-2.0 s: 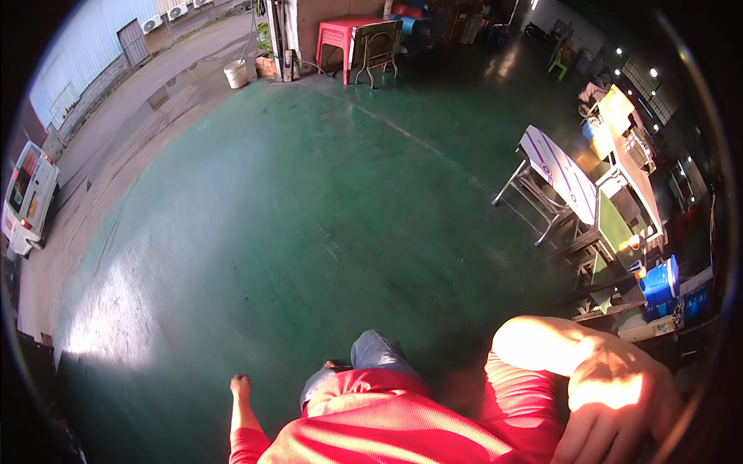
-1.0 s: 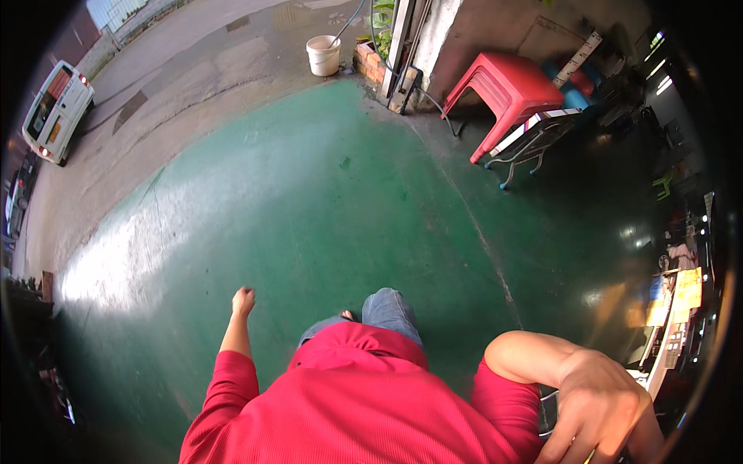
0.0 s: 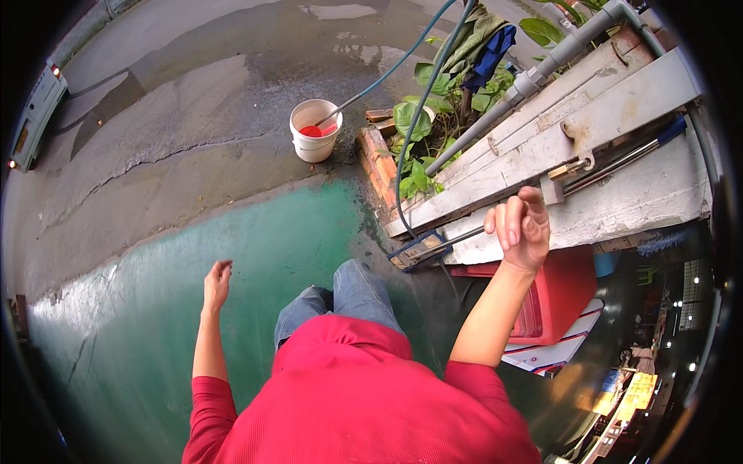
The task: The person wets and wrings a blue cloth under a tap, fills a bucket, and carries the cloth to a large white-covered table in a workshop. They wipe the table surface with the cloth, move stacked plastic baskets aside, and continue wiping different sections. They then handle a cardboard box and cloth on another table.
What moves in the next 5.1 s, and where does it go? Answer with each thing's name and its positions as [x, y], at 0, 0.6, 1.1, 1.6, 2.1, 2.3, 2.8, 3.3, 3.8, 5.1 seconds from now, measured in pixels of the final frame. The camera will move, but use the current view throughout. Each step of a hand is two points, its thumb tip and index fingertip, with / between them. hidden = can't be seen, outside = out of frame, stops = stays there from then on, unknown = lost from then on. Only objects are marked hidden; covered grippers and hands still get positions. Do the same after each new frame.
blue cloth: [492, 56] [492, 56] [492, 56] [492, 56] [492, 56] [492, 52] [560, 38] outside [265, 91] [252, 158]
olive green cloth: [467, 41] [472, 42] [534, 30] [529, 29] [492, 24] [470, 27] [483, 36] [477, 59] [477, 59] hidden
left hand: [226, 275]/[228, 271] [274, 235]/[275, 234] [236, 188]/[238, 189] [248, 204]/[250, 207] [477, 29]/outside outside outside [451, 113]/[463, 91] [258, 164]/[243, 150] [237, 148]/[241, 148]
right hand: [532, 229]/[519, 192] [476, 51]/[487, 60] [579, 1]/[580, 6] outside [485, 13]/[479, 15] [498, 43]/[508, 56] [555, 10]/[560, 21] outside [267, 79]/[272, 82] [317, 142]/[319, 141]

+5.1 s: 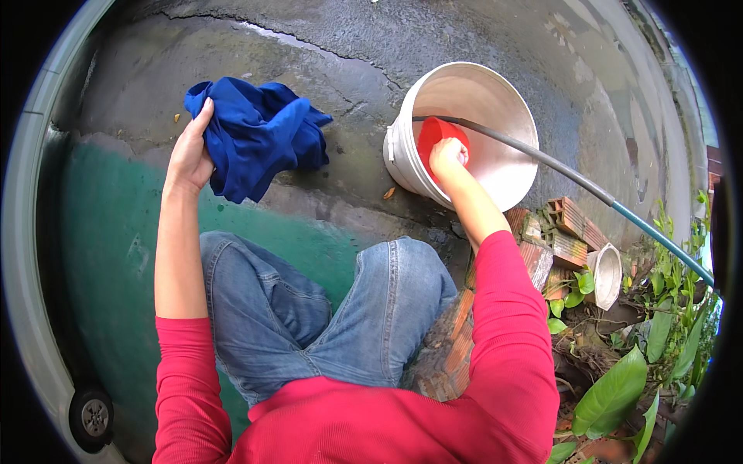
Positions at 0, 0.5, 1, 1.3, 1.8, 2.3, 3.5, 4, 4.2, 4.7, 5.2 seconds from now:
blue cloth: [258, 133] [301, 116] [357, 105] [349, 107] [341, 103] [342, 113] [308, 64] [323, 108] [296, 104] [318, 116] [359, 129]
red plastic water scoop: [439, 142] [447, 128] [469, 39] [423, 8] outside [437, 6] hidden [434, 154] [433, 156] [478, 90] outside
left hand: [210, 99]/[231, 96] [299, 74]/[299, 70] [375, 50]/[377, 60] [357, 62]/[354, 59] [376, 52]/[361, 50] [367, 45]/[352, 46] [245, 41]/[244, 55] [314, 103]/[303, 81] [268, 93]/[287, 87] [300, 104]/[319, 106] [338, 104]/[346, 110]
right hand: [444, 162]/[449, 161] [481, 171]/[482, 152] [544, 112]/[547, 80] [497, 55]/[496, 38] [480, 18]/[484, 12] [499, 58]/[501, 41] [364, 10]/[351, 8] [456, 140]/[472, 125] [442, 157]/[460, 140] [519, 117]/[510, 109] [358, 24]/[354, 7]

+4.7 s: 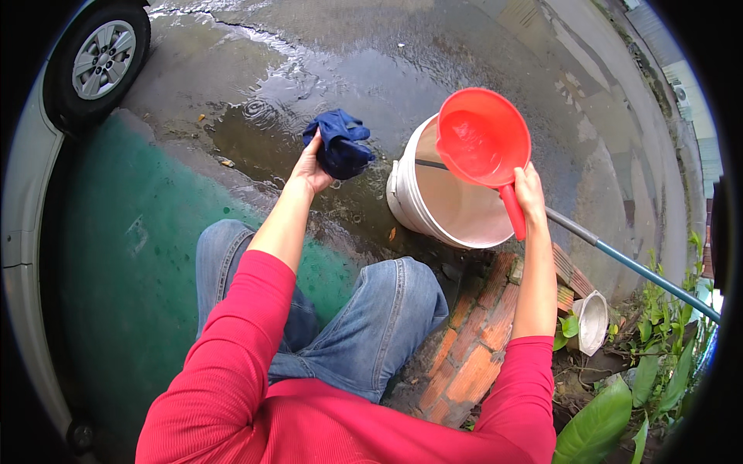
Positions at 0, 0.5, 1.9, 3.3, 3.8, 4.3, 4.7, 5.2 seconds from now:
blue cloth: [340, 143] [373, 162] [416, 174] [368, 145] [374, 140] [369, 129] [385, 53] [319, 98]
red plastic water scoop: [483, 138] [409, 33] [478, 201] [436, 80] [429, 50] [485, 167] [441, 196] [441, 196]
white plastic bucket: [450, 186] [450, 186] [485, 198] [460, 180] stops
left hand: [328, 127]/[344, 133] [360, 135]/[367, 141] [480, 209]/[445, 180] [388, 130]/[374, 124] [395, 101]/[386, 96] [396, 76]/[385, 74] outside [271, 55]/[319, 50]
right hand: [516, 165]/[510, 158] [392, 66]/[392, 51] [462, 199]/[469, 184] [490, 88]/[497, 56] [471, 57]/[465, 21] [520, 172]/[523, 145] [356, 89]/[388, 52] [318, 45]/[324, 45]

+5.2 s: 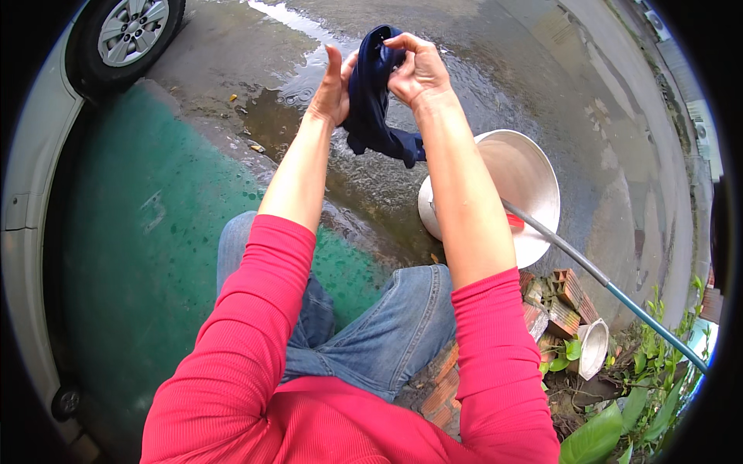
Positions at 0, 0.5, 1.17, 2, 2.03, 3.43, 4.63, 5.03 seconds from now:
blue cloth: [374, 99] [359, 171] [375, 152] [406, 129] [406, 125] [412, 261] [646, 435] [555, 134]
left hand: [329, 45]/[377, 48] [400, 161]/[393, 159] [400, 135]/[400, 133] [441, 104]/[426, 94] [434, 100]/[418, 95] [452, 218]/[467, 213] unknown
right hand: [381, 44]/[387, 45] [408, 129]/[395, 110] [425, 121]/[387, 95] [394, 139]/[392, 140] [391, 131]/[389, 133] [380, 107]/[389, 128] unknown

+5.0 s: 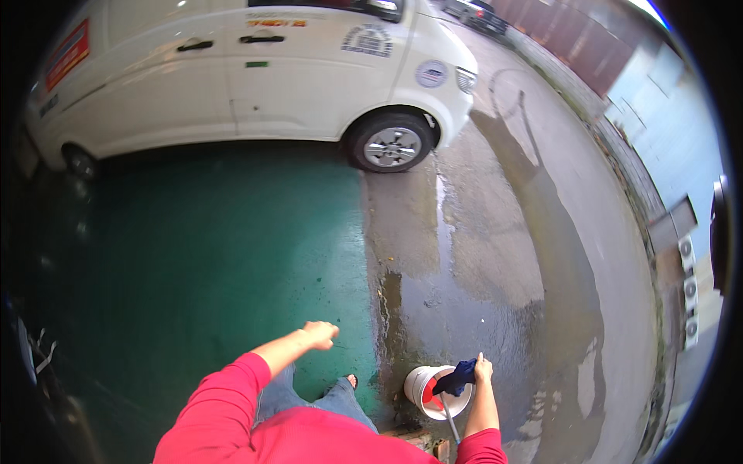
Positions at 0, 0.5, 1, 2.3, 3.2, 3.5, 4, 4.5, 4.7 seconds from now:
left hand: [328, 341]/[335, 335] [195, 372]/[196, 377] [112, 344]/[119, 348] unknown
right hand: [478, 354]/[476, 363] [265, 266]/[281, 275] [173, 237]/[187, 233] unknown

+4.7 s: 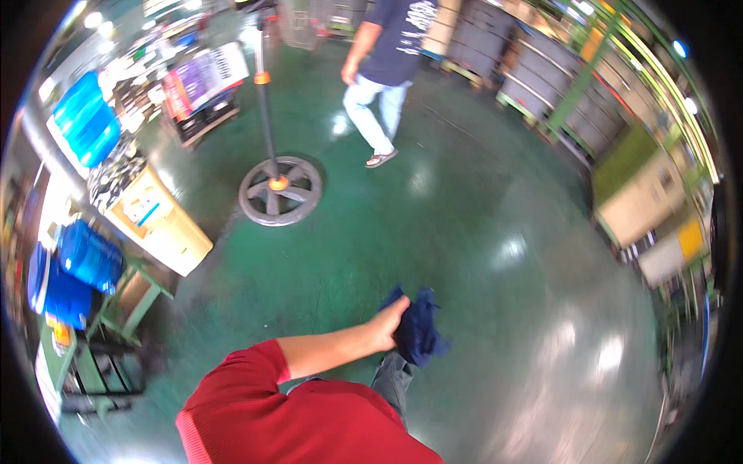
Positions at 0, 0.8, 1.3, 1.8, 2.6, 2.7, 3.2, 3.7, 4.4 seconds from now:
blue cloth: [416, 327] [449, 109] [406, 62] [375, 34] [323, 24] [319, 21] [290, 17] [277, 10] [251, 9]
left hand: [405, 296]/[423, 309] [443, 99]/[446, 105] [396, 56]/[398, 58] [367, 31]/[369, 33] [316, 22]/[318, 23] [313, 19]/[315, 20] [284, 15]/[285, 16] [271, 9]/[274, 9] [251, 7]/[253, 9]
right hand: [400, 439]/[394, 444] [478, 190]/[478, 197] [460, 80]/[459, 83] [428, 91]/[429, 92] [363, 41]/[364, 43] [366, 48]/[367, 49] [315, 18]/[314, 19] [307, 30]/[307, 31] [258, 7]/[256, 8]

